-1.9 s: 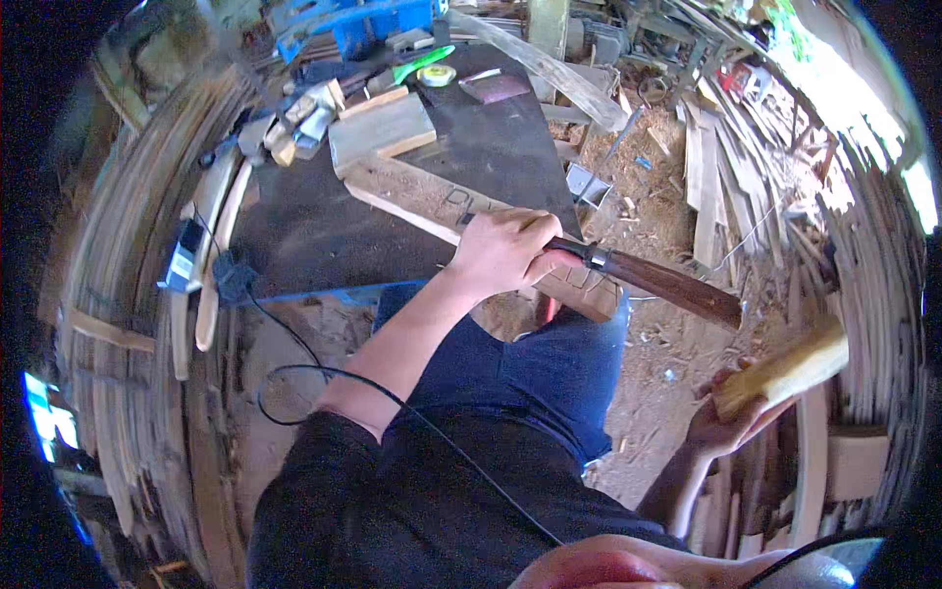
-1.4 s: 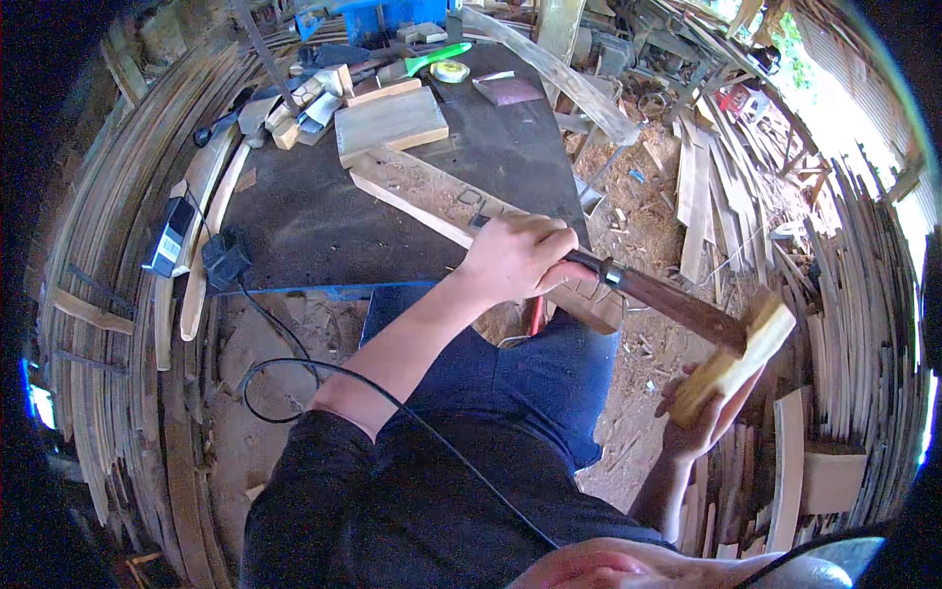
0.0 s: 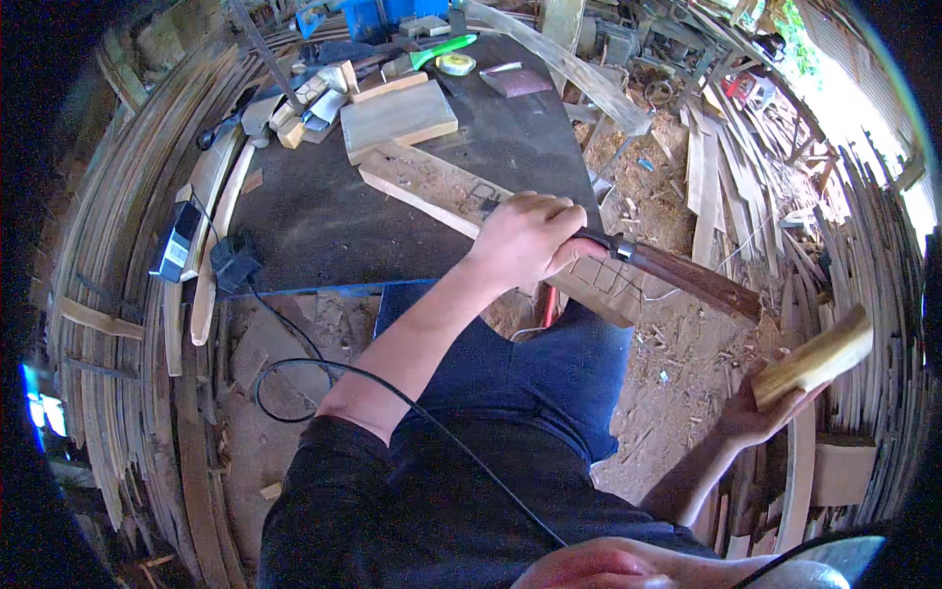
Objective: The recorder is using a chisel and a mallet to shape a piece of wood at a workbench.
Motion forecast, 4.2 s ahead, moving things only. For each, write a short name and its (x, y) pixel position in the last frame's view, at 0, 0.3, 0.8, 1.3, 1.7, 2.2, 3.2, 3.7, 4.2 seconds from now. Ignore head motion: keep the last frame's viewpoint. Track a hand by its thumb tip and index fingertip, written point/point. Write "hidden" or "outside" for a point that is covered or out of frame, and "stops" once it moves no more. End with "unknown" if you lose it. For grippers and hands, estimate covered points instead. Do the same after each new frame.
chisel with dark wooden handle: (630, 253) (628, 245) (616, 248) (609, 259) (604, 299) (609, 294) (596, 264) (606, 276) (608, 271)
pale wooden mallet: (812, 361) (804, 364) (762, 342) (751, 347) (767, 348) (711, 350) (756, 397) (762, 392) (748, 373)
left hand: (589, 251)/(567, 230) (591, 248)/(561, 227) (581, 247)/(552, 226) (570, 259)/(547, 231) (572, 288)/(563, 259) (578, 288)/(560, 254) (559, 255)/(534, 230) (578, 274)/(552, 242) (579, 273)/(551, 241)
right hand: (765, 377)/(782, 356) (775, 385)/(791, 355) (765, 385)/(781, 347) (773, 425)/(783, 403) (800, 319)/(797, 307) (721, 395)/(721, 374) (743, 443)/(742, 413) (751, 412)/(734, 385) (774, 424)/(761, 383)

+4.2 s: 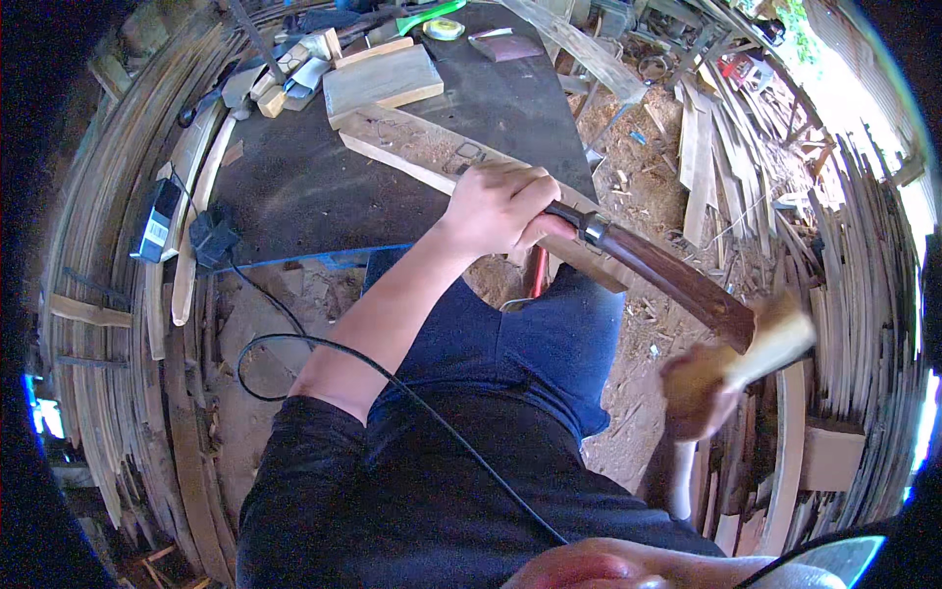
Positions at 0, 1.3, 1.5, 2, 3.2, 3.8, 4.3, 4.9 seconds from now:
chisel with dark wooden handle: (603, 236) (612, 243) (606, 251) (623, 246) (618, 226) (612, 213) (600, 209) (603, 216)
pale wooden mallet: (748, 350) (797, 354) (771, 346) (764, 347) (752, 353) (794, 352) (749, 333) (742, 342)
left hand: (573, 237)/(543, 203) (578, 237)/(551, 203) (581, 250)/(557, 210) (585, 242)/(568, 209) (581, 222)/(551, 196) (579, 217)/(546, 190) (573, 212)/(533, 189) (562, 219)/(528, 193)
right hand: (772, 406)/(761, 363) (783, 391)/(771, 344) (765, 383)/(756, 345) (750, 391)/(745, 340) (758, 390)/(758, 353) (785, 387)/(776, 344) (757, 373)/(753, 335) (734, 380)/(723, 333)

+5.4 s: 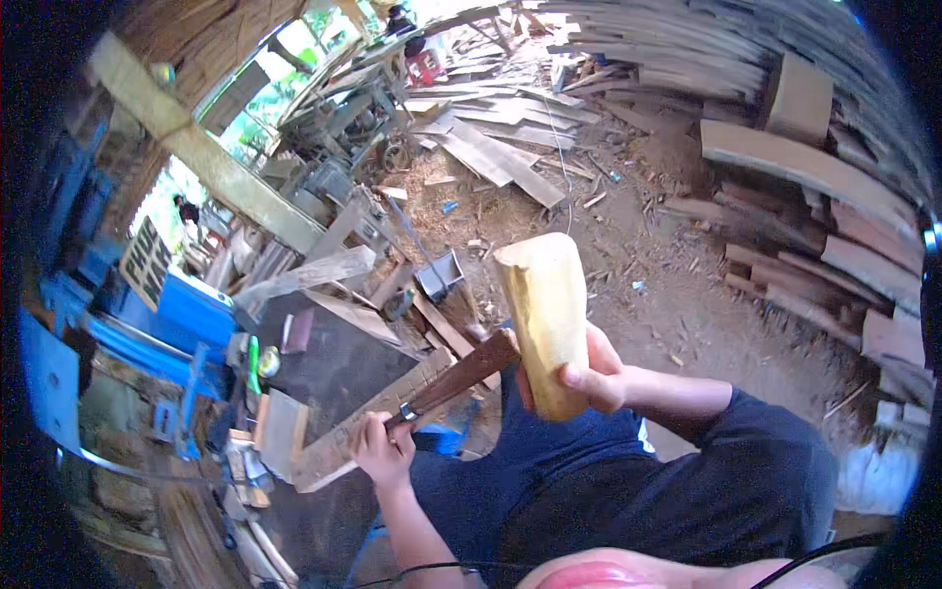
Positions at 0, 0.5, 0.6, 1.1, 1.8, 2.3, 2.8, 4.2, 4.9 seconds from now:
chisel with dark wooden handle: (442, 389) (451, 386) (441, 395) (447, 397) (433, 378) (426, 365) (412, 373) (429, 358) (413, 381)
pale wooden mallet: (548, 324) (608, 303) (603, 282) (572, 320) (593, 291) (660, 208) (538, 320) (636, 206) (602, 240)
left hand: (405, 419)/(386, 423) (471, 423)/(419, 397) (474, 408)/(428, 388) (443, 383)/(428, 395) (433, 375)/(421, 380) (430, 369)/(415, 368) (421, 376)/(405, 375) (434, 364)/(414, 361) (383, 383)/(381, 412)
right hand: (565, 374)/(520, 327) (609, 342)/(551, 325) (620, 301)/(582, 299) (628, 340)/(559, 360) (607, 314)/(564, 279) (659, 229)/(622, 207) (578, 309)/(572, 336) (577, 295)/(568, 278) (555, 357)/(585, 245)

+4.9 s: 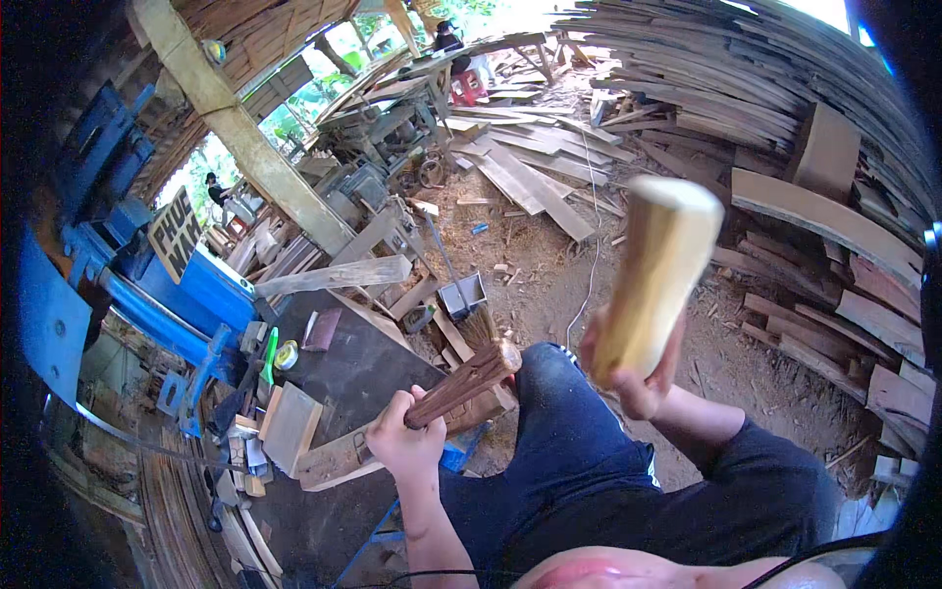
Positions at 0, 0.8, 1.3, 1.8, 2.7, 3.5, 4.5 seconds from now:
chisel with dark wooden handle: (449, 393) (449, 389) (456, 395) (439, 397) (463, 380) (430, 373) (469, 442)
pale wooden mallet: (653, 280) (595, 308) (689, 233) (611, 268) (591, 291) (592, 277) (516, 345)
left hand: (418, 392)/(412, 420) (450, 391)/(436, 387) (457, 398)/(442, 396) (446, 398)/(430, 395) (472, 386)/(448, 383) (443, 382)/(424, 381) (452, 441)/(445, 437)
right hand: (598, 385)/(637, 282) (599, 397)/(602, 322) (688, 306)/(672, 246) (634, 353)/(642, 260) (609, 365)/(607, 270) (648, 329)/(643, 238) (565, 395)/(548, 315)

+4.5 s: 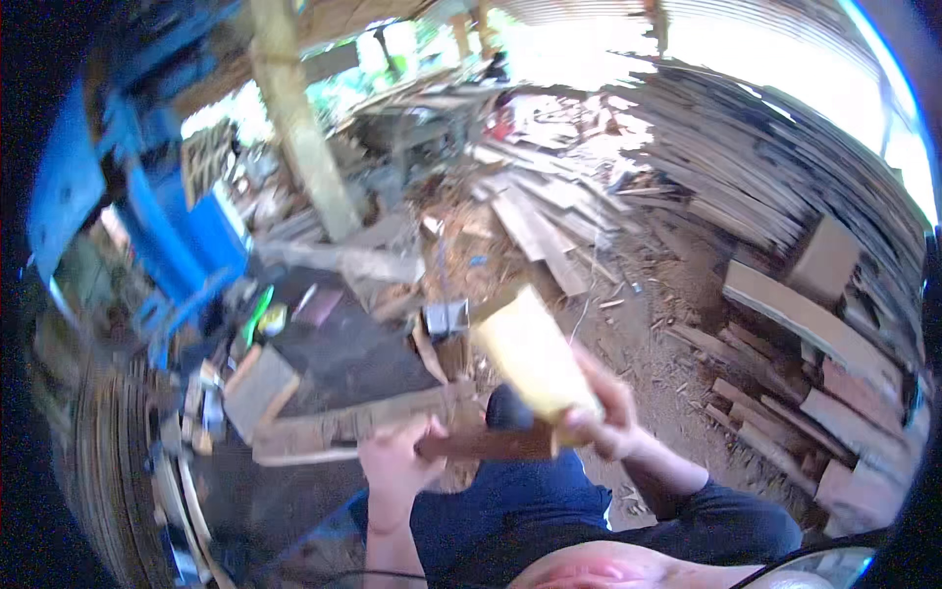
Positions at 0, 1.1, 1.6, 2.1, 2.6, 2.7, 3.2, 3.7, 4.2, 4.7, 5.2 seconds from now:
chisel with dark wooden handle: (456, 445) (443, 483) (388, 460) (397, 455) (422, 406) (414, 408) (307, 431) (401, 400) (390, 399) (383, 373) (388, 377)
pale wooden mallet: (536, 361) (504, 359) (430, 391) (423, 388) (463, 299) (437, 291) (369, 269) (381, 313) (383, 314) (373, 313) (374, 317)
wooden plank with lettering: (361, 427) (364, 437) (325, 439) (337, 439) (305, 431) (299, 429) (274, 428) (295, 437) (311, 432) (319, 438) (331, 435)
left hand: (439, 440)/(434, 434) (432, 466)/(422, 469) (377, 451)/(373, 450) (389, 440)/(384, 445) (420, 411)/(401, 409) (414, 408)/(397, 406) (394, 398)/(373, 385) (400, 409)/(376, 397) (389, 401)/(369, 391) (372, 399)/(355, 392) (369, 412)/(367, 397)
right hand: (571, 417)/(570, 342) (509, 395)/(505, 371) (447, 432)/(445, 405) (451, 432)/(447, 394) (468, 348)/(470, 316) (458, 331)/(444, 313) (412, 310)/(370, 319) (402, 324)/(380, 332) (397, 329)/(381, 339) (373, 335)/(375, 335) (377, 335)/(377, 336)

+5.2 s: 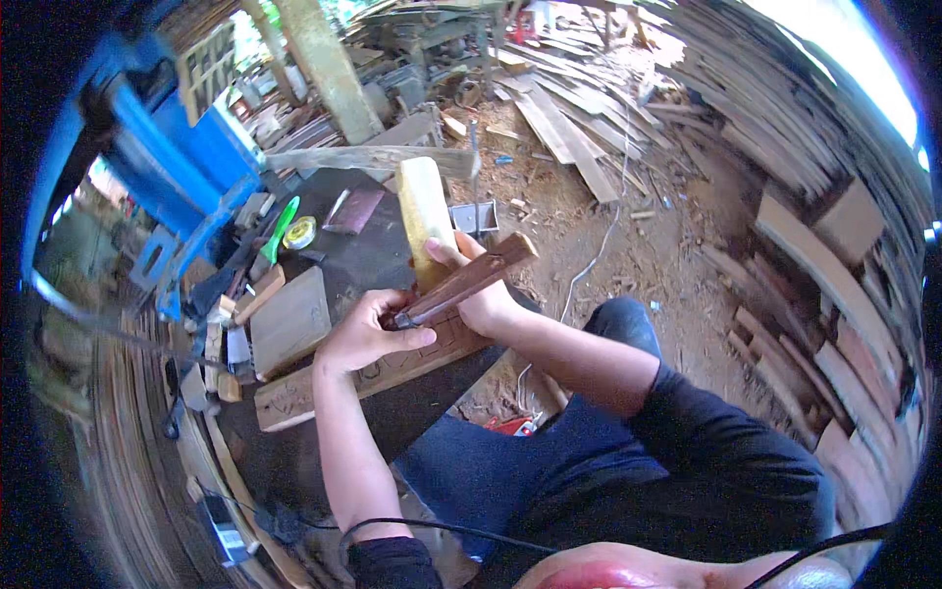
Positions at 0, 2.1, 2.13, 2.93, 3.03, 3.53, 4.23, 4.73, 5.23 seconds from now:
chisel with dark wooden handle: (449, 292) (434, 275) (435, 276) (441, 278) (429, 286) (429, 284) (423, 293) (432, 297) (433, 305)
pale wooden mallet: (425, 224) (702, 158) (713, 152) (667, 168) (594, 216) (643, 202) (575, 250) (656, 221) (700, 232)
left hand: (433, 334)/(422, 317) (454, 278)/(416, 271) (457, 277)/(418, 271) (463, 283)/(421, 280) (458, 285)/(417, 279) (454, 288)/(410, 287) (444, 294)/(400, 308) (459, 299)/(412, 310) (456, 307)/(417, 309)
right hand: (433, 244)/(427, 245) (689, 224)/(694, 169) (704, 205)/(700, 160) (677, 204)/(672, 169) (632, 242)/(623, 196) (649, 247)/(662, 200) (593, 300)/(618, 232) (642, 279)/(668, 227) (637, 305)/(641, 253)

